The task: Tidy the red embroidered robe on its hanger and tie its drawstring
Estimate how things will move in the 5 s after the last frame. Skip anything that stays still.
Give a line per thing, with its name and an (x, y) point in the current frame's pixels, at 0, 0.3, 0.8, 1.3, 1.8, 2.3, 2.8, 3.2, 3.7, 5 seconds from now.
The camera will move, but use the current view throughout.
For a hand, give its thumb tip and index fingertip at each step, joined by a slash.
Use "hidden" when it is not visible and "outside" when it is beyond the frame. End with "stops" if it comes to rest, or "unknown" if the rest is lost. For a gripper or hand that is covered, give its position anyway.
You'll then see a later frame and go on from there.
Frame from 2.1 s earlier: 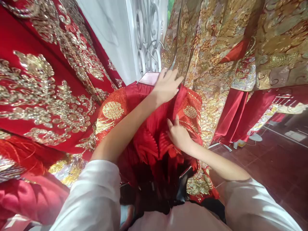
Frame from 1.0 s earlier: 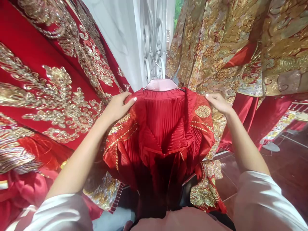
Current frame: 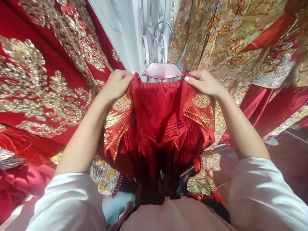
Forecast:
red pleated robe with gold emblems and drawstring: (160, 128) (161, 126) (161, 125) (161, 125) (162, 122) (161, 121) (160, 121) (161, 121) stops
left hand: (135, 73)/(126, 85) (135, 81)/(132, 83) (156, 154)/(158, 154) (159, 145)/(160, 145) (161, 156)/(162, 157) (160, 156)/(161, 158) (159, 161)/(160, 162) (160, 163)/(161, 164) (161, 161)/(161, 163) (161, 144)/(163, 146)
right hand: (184, 79)/(190, 87) (190, 79)/(193, 85) (171, 148)/(169, 149) (162, 146)/(161, 148) (160, 154)/(161, 156) (163, 143)/(162, 146) (162, 135)/(164, 137) (161, 135)/(163, 136) (170, 131)/(169, 137) (158, 145)/(160, 149)

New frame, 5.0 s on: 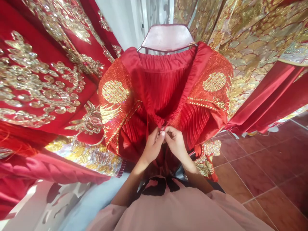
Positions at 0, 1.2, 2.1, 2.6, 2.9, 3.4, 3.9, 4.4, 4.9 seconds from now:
red pleated robe with gold emblems and drawstring: (164, 109) (163, 108) (165, 118) (162, 119) (163, 118) (164, 120) (163, 120) (163, 118) (163, 116)
left hand: (163, 132)/(165, 134) (166, 132)/(167, 140) (153, 105)/(152, 99) (128, 108)/(123, 114) (120, 87)/(121, 85) (172, 97)/(162, 103) (159, 98)/(157, 103) (148, 87)/(149, 87) (150, 83)/(148, 85)
right hand: (160, 133)/(162, 137) (167, 130)/(167, 123) (229, 95)/(221, 101) (191, 80)/(195, 62) (192, 93)/(184, 96) (176, 93)/(167, 89) (163, 94)/(158, 92) (183, 85)/(184, 86) (185, 81)/(186, 85)

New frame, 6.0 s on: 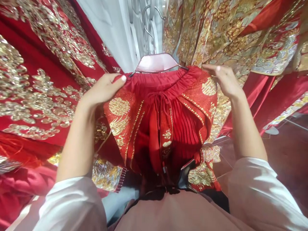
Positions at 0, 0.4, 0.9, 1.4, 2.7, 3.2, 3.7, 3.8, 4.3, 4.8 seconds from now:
red jacket with dense gold embroidery: (204, 170) (204, 170) (206, 167) (217, 184) (118, 160) (95, 177) (81, 147) (94, 139) (97, 135) (91, 133)
left hand: (129, 76)/(123, 89) (118, 87)/(117, 89) (174, 163)/(179, 159) (195, 170)/(198, 156) unknown
right hand: (207, 74)/(200, 82) (210, 110)/(208, 105) (202, 161)/(204, 156) (238, 181)/(224, 168) (165, 105)/(153, 101) (83, 104)/(85, 94) (118, 97)/(119, 96) (119, 98)/(119, 97) (105, 75)/(109, 64) (125, 68)/(125, 68)

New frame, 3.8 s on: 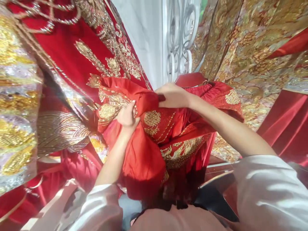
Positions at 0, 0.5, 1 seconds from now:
red jacket with dense gold embroidery: (135, 135) (142, 131) (147, 127)
left hand: (138, 110)/(132, 103) (153, 99)/(150, 88) (164, 129)/(161, 114)
right hand: (157, 105)/(155, 104) (150, 87)/(152, 79) (162, 82)/(160, 82)

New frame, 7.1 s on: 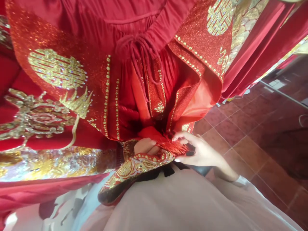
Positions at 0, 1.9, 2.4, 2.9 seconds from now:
red jacket with dense gold embroidery: (142, 164) (127, 168) (108, 162) (59, 169)
left hand: (160, 148)/(158, 150) (139, 140)/(136, 144) unknown
right hand: (176, 160)/(174, 145) (156, 125)/(152, 118) (169, 70)/(168, 76) (104, 211)/(84, 157)

